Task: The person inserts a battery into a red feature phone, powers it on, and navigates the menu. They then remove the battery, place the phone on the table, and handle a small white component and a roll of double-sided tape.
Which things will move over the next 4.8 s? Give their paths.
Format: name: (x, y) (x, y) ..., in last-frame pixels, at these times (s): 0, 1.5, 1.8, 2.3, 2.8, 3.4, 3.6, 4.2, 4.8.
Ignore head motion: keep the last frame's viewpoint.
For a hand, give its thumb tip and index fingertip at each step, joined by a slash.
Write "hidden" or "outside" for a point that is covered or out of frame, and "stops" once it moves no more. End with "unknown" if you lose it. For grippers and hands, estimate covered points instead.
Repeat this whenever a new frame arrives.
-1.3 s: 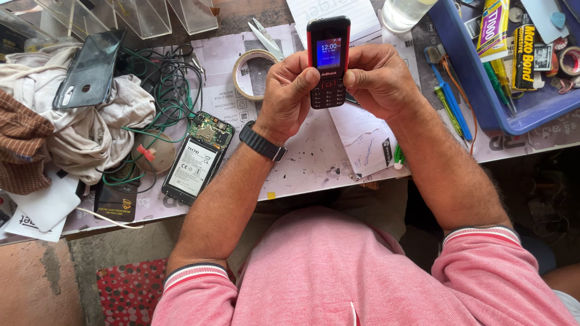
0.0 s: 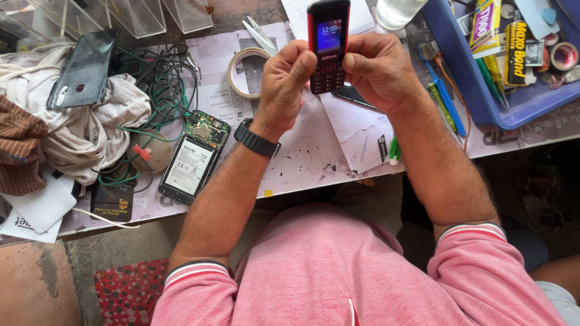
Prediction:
left hand: (308, 57)/(320, 62) (321, 63)/(327, 44) (322, 64)/(328, 46) (321, 63)/(326, 45) (321, 64)/(327, 44) (321, 63)/(328, 46) (321, 63)/(328, 45) (321, 64)/(326, 43) (318, 64)/(322, 47)
right hand: (349, 59)/(334, 48) (344, 73)/(338, 53) (347, 71)/(339, 53) (349, 77)/(338, 52) (347, 77)/(339, 52) (347, 70)/(341, 54) (346, 69)/(341, 53) (345, 69)/(341, 52) (347, 75)/(337, 57)

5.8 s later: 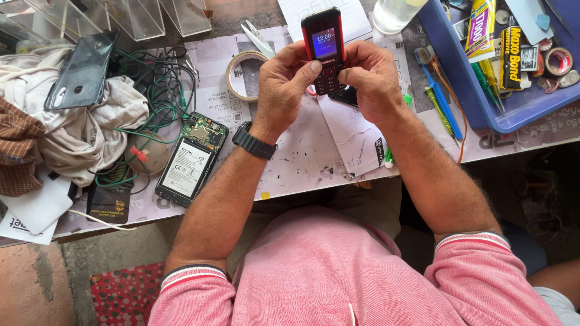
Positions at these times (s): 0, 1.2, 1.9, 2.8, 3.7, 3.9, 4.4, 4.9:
red feature phone: (325, 52) (325, 56) (324, 56) (323, 57) (306, 72) (311, 75) (312, 77) (303, 76)
small black phone battery: hidden hidden hidden hidden (306, 88) (310, 92) (310, 95) (349, 114)
left hand: (317, 66)/(317, 45) (317, 68)/(317, 47) (317, 69)/(317, 48) (317, 71)/(316, 49) (273, 53)/(328, 56) (287, 57)/(330, 72) (293, 68)/(329, 74) (282, 51)/(327, 55)
right hand: (343, 76)/(335, 60) (345, 78)/(335, 62) (343, 78)/(334, 63) (346, 64)/(333, 60) (318, 92)/(327, 68) (318, 97)/(322, 78) (322, 100)/(323, 85) (353, 117)/(355, 103)

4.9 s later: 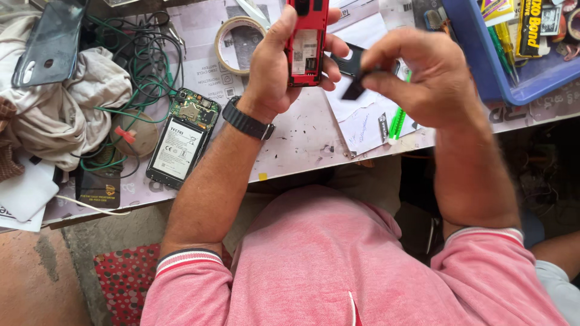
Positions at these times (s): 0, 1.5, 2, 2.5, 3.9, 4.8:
red feature phone: (307, 38) (323, 47) (322, 44) (322, 45) (312, 67) (322, 115)
small black phone battery: (358, 83) hidden hidden hidden (355, 97) (355, 97)
left hand: (284, 7)/(336, 14) (305, 40)/(334, 21) (303, 37)/(330, 16) (303, 38)/(328, 15) (310, 55)/(330, 43) (325, 106)/(316, 98)
right hand: (364, 87)/(367, 71) (319, 57)/(323, 23) (318, 54)/(321, 25) (314, 59)/(321, 19) (338, 44)/(343, 43) (346, 75)/(351, 66)

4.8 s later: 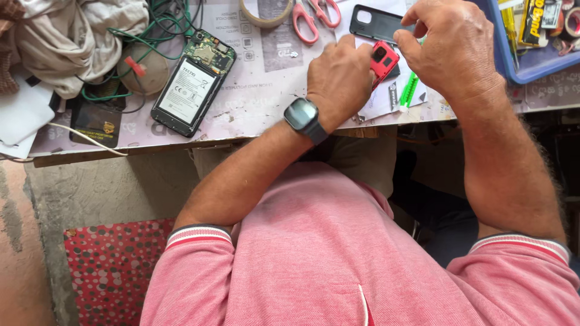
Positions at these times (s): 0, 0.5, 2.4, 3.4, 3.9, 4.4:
red feature phone: (375, 69) hidden (336, 87) (318, 76) stops
small black phone battery: (424, 44) (424, 44) (424, 44) (424, 44) (440, 41) hidden
left hand: (370, 69)/(363, 60) (327, 116)/(316, 117) (324, 117)/(319, 113) (318, 80)/(304, 43) (371, 26)/outside (396, 16)/(393, 20)
right hand: (402, 36)/(408, 28) (344, 80)/(343, 65) (328, 122)/(332, 48) outside (398, 66)/(414, 47) (433, 57)/(436, 44)

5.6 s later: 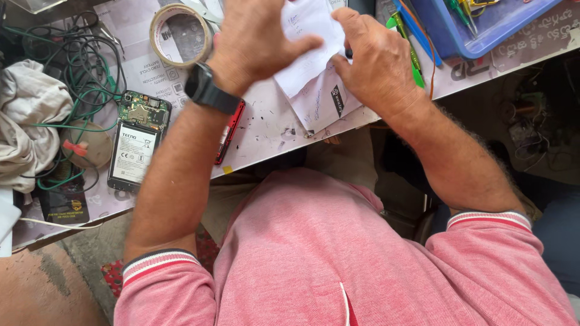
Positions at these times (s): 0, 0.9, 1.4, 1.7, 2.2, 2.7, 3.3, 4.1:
small white paper scrap: hidden hidden (319, 42) (321, 43) (377, 12) (334, 56) (327, 42) (348, 63)
white paper sheet: hidden (295, 18) (309, 11) (311, 12) (317, 28) (301, 18) stops
right hand: (332, 58)/(334, 21) (326, 46)/(332, 44) (330, 43)/(333, 45) (330, 41)/(336, 40) (373, 30)/(381, 30) (349, 64)/(356, 40) (327, 50)/(335, 49) (357, 56)/(354, 49)

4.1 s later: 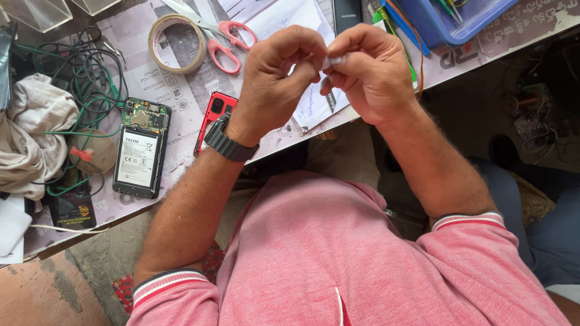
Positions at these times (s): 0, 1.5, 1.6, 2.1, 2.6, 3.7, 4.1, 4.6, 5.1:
small black phone battery: (381, 26) (381, 26) (381, 26) (381, 26) (381, 26) (381, 26) (381, 26) (381, 26) (396, 27)
small white paper scrap: (332, 62) (302, 68) (300, 69) (301, 88) (289, 83) (278, 87) (276, 89) (294, 94) hidden
left hand: (316, 62)/(322, 58) (299, 79)/(299, 69) (296, 83)/(297, 70) (296, 87)/(295, 88) (287, 78)/(279, 79) (277, 96)/(275, 89) (271, 96)/(275, 82) (290, 90)/(278, 68) (387, 39)/outside
right hand: (339, 56)/(336, 49) (306, 76)/(310, 64) (305, 72)/(308, 66) (304, 81)/(307, 80) (295, 91)/(286, 81) (284, 96)/(279, 86) (283, 99)/(281, 91) (297, 99)/(298, 89) (411, 85)/(417, 86)

